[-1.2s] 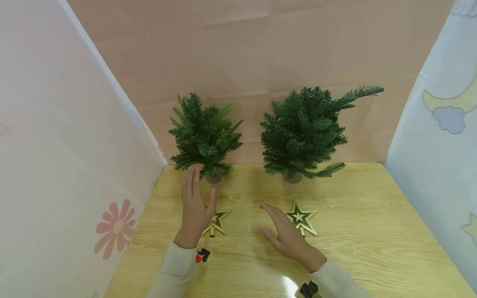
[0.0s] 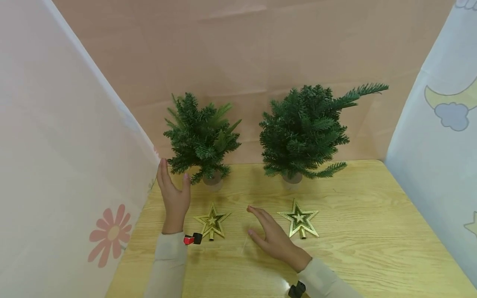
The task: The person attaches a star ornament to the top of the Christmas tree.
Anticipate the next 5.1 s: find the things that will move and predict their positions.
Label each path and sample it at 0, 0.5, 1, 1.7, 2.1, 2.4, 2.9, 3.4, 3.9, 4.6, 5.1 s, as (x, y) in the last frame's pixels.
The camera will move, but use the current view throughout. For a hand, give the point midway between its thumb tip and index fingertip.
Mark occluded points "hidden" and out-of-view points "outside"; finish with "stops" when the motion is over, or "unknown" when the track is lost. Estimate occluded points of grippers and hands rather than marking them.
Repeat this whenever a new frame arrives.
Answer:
right hand: (251, 221) (247, 222) (250, 221) (246, 222) (245, 222) (239, 221) (226, 223) (220, 223) (222, 225) (224, 226) (228, 227)

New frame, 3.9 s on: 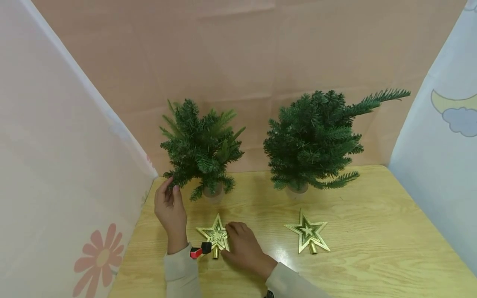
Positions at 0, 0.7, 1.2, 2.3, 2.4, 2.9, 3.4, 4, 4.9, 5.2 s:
gold star tree topper: (217, 236) (220, 236) (223, 236) (228, 234) (228, 234) (229, 234) (229, 234) (230, 230) (232, 219) (232, 219)
right hand: (225, 241) (227, 242) (232, 243) (236, 235) (237, 234) (236, 233) (238, 232) (240, 230) (243, 219) (244, 218)

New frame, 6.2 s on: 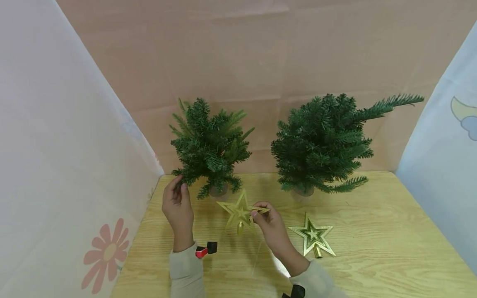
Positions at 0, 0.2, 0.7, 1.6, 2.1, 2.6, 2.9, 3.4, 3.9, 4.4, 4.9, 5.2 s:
gold star tree topper: (241, 212) (242, 210) (242, 208) (242, 204) (239, 200) (238, 192) (240, 183) (239, 178) (238, 173) (238, 166) (237, 161) (233, 153)
right hand: (255, 212) (256, 211) (257, 209) (258, 203) (256, 199) (257, 190) (257, 183) (257, 178) (257, 170) (257, 163) (256, 158) (253, 149)

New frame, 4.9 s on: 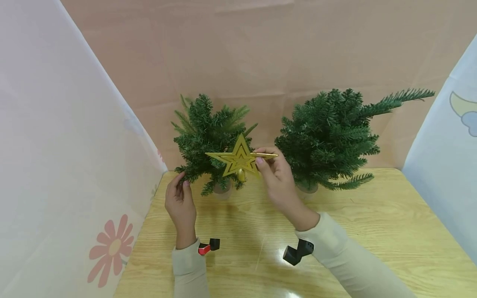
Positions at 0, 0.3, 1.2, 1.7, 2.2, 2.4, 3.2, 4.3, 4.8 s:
gold star tree topper: (241, 158) (237, 150) (228, 135) (223, 128) (220, 128) (219, 127) (209, 117) (199, 97) (200, 89)
right hand: (259, 155) (256, 146) (247, 130) (242, 123) (238, 122) (236, 123) (228, 113) (221, 93) (219, 85)

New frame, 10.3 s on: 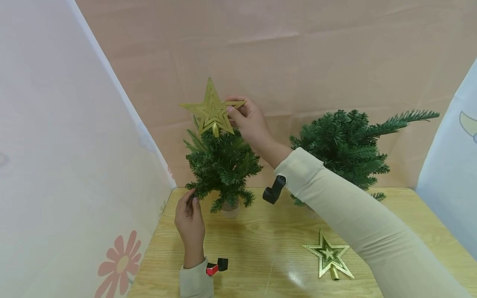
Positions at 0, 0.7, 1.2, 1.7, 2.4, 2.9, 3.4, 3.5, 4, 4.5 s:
right hand: (229, 102) (225, 112) (225, 116) (226, 118) (225, 120) (227, 122) stops

